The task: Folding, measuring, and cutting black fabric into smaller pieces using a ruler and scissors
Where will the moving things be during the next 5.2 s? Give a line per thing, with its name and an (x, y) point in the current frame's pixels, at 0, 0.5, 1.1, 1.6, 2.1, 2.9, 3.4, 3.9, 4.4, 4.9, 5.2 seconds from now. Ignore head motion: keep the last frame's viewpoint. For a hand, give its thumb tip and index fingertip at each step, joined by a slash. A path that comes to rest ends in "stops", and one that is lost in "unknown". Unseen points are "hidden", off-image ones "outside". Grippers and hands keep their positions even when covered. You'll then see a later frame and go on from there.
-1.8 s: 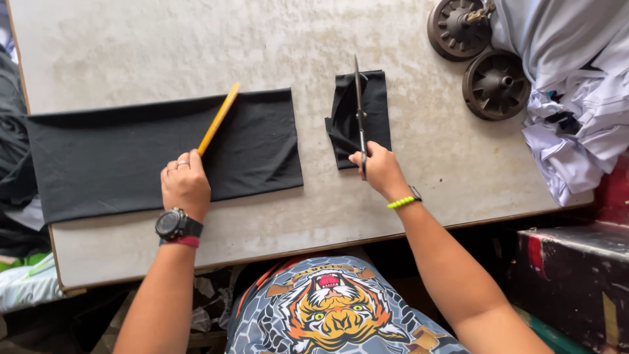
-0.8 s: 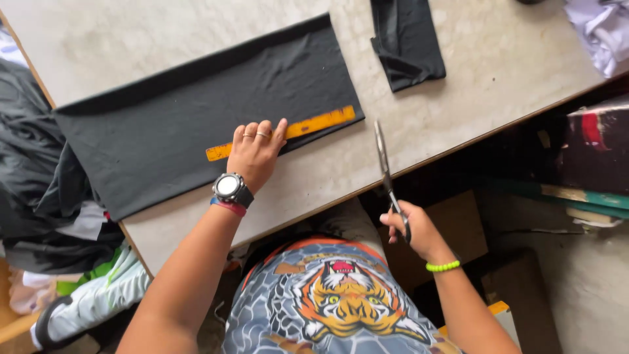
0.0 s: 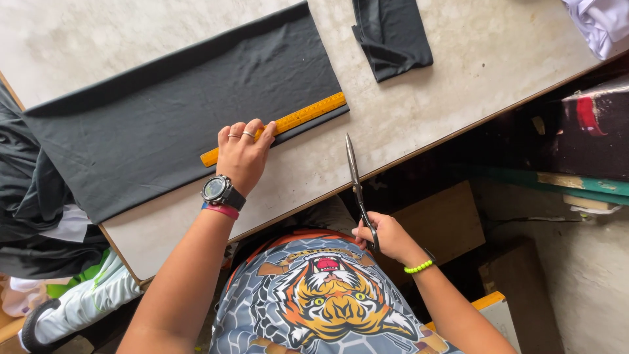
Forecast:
orange ruler: (274, 129) (273, 129) (273, 129) (181, 104) (178, 109) stops
black-handled scissors: (359, 192) (334, 191) (317, 190) (312, 184) (305, 170) (295, 153) (288, 136) (280, 119) (273, 103) (269, 96) (265, 90)
left hand: (272, 135)/(272, 124) (269, 137)/(268, 127) (268, 138)/(267, 126) (194, 128)/(187, 120) (206, 135)/(183, 125) stops
right hand: (354, 232)/(357, 235) (340, 229)/(347, 237) (323, 226)/(330, 234) (316, 221)/(323, 227) (310, 209)/(319, 218) (301, 194)/(310, 204) (294, 177)/(303, 186) (287, 160)/(296, 169) (279, 144)/(289, 154) (274, 137)/(284, 146) (271, 129)/(280, 140)

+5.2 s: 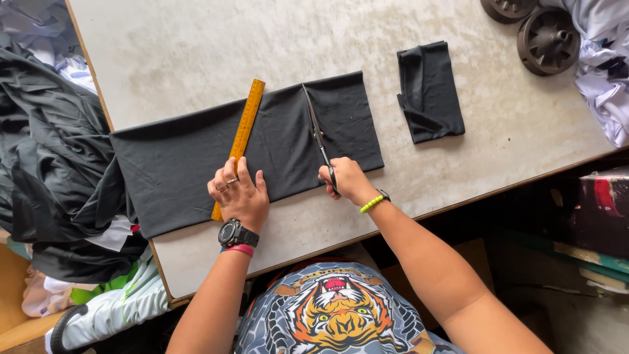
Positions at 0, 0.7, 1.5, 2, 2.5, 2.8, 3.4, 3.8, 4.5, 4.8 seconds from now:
orange ruler: (239, 148) (240, 149) (229, 127) (229, 127) (229, 127) (226, 127) (237, 169) (253, 194) stops
black-handled scissors: (319, 140) (323, 132) (396, 139) (406, 144) (409, 141) (413, 150) (366, 261) (333, 273) (308, 262) (290, 256)
long folded black fabric: (252, 153) (252, 153) (234, 159) (233, 162) (223, 155) stops
left hand: (259, 172)/(242, 160) (261, 172)/(243, 159) (297, 101)/(292, 77) (273, 124)/(281, 120) (283, 88)/(282, 76) (235, 138)/(221, 131) (238, 176)/(236, 168) (253, 200)/(252, 195) (251, 201)/(250, 192) (247, 201)/(248, 193)
right hand: (319, 173)/(326, 183) (323, 164)/(329, 173) (406, 172)/(411, 179) (414, 178)/(421, 185) (414, 176)/(420, 182) (409, 187)/(415, 193) (350, 300)/(354, 311) (326, 313)/(330, 322) (304, 301)/(308, 306) (290, 295)/(294, 301)

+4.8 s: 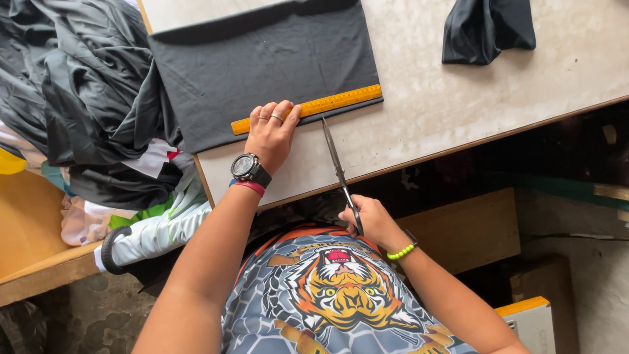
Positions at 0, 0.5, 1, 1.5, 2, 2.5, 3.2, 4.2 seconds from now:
orange ruler: (307, 109) (271, 86) (231, 85) stops
black-handled scissors: (341, 177) (338, 170) (329, 148) (329, 146) (324, 129) (317, 111) (313, 91) (305, 56)
left hand: (297, 117)/(298, 108) (255, 106)/(264, 101) (238, 110)/(228, 98) stops
right hand: (342, 215)/(346, 222) (338, 208)/(343, 214) (326, 186)/(334, 194) (328, 185)/(336, 194) (323, 169)/(330, 178) (319, 150)/(325, 159) (313, 131)/(320, 140) (302, 96)/(309, 107)

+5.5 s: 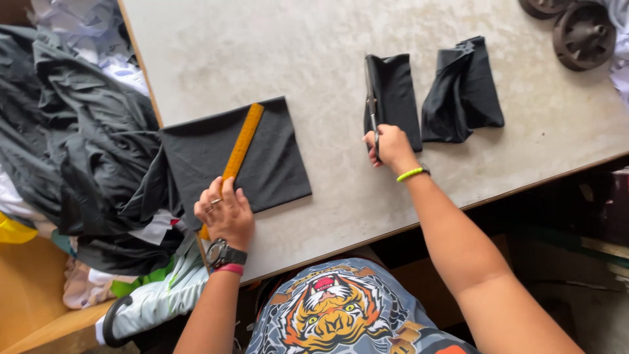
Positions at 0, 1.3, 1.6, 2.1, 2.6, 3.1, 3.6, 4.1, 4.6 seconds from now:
orange ruler: (232, 170) (233, 169) (233, 169) (239, 170) (235, 177) (237, 199) stops
black-handled scissors: (372, 108) (368, 162) (369, 168) (359, 212) (361, 229) (354, 235) (314, 265) (275, 265) (270, 261)
right hand: (367, 140)/(368, 148) (367, 192)/(378, 196) (366, 194)/(376, 199) (355, 239)/(361, 246) (351, 257)/(356, 265) (344, 266)/(350, 273) (305, 302)/(310, 308) (274, 304)/(281, 309) (267, 302)/(274, 306)

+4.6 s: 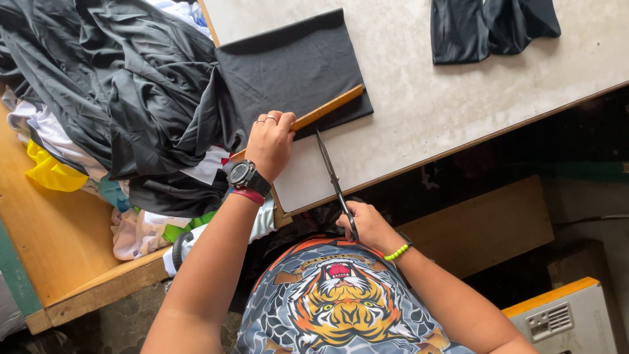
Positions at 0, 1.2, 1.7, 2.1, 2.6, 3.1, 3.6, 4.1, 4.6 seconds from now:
orange ruler: (298, 123) (243, 98) (242, 100) (242, 98) (243, 102) stops
black-handled scissors: (336, 184) (327, 164) (319, 145) (312, 124) (306, 108) (302, 103) (299, 91) (295, 82) (291, 72)
left hand: (288, 131)/(292, 120) (275, 127)/(254, 116) stops
right hand: (337, 223)/(343, 228) (328, 199)/(337, 208) (322, 183)/(330, 190) (314, 163)/(321, 170) (306, 147)/(314, 155) (304, 141)/(312, 148) (302, 128)/(310, 136) (294, 119)/(303, 128) (291, 111)/(299, 121)

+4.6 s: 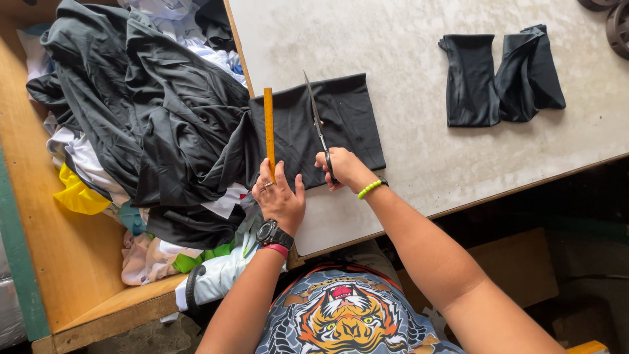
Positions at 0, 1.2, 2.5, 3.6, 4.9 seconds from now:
orange ruler: (271, 153) (305, 149) (328, 144) (325, 143) (330, 132)
black-handled scissors: (318, 126) (580, 134) (615, 90) stops
small black fabric piece: (544, 69) (544, 69) (540, 48) outside hidden
left hand: (299, 175)/(281, 163) (307, 168)/(306, 155) (350, 145)/(322, 145) (344, 148)/(322, 144) (353, 140)/(326, 140)
right hand: (315, 162)/(321, 170) (551, 148)/(552, 161) (552, 20)/outside (570, 41)/(559, 33) unknown

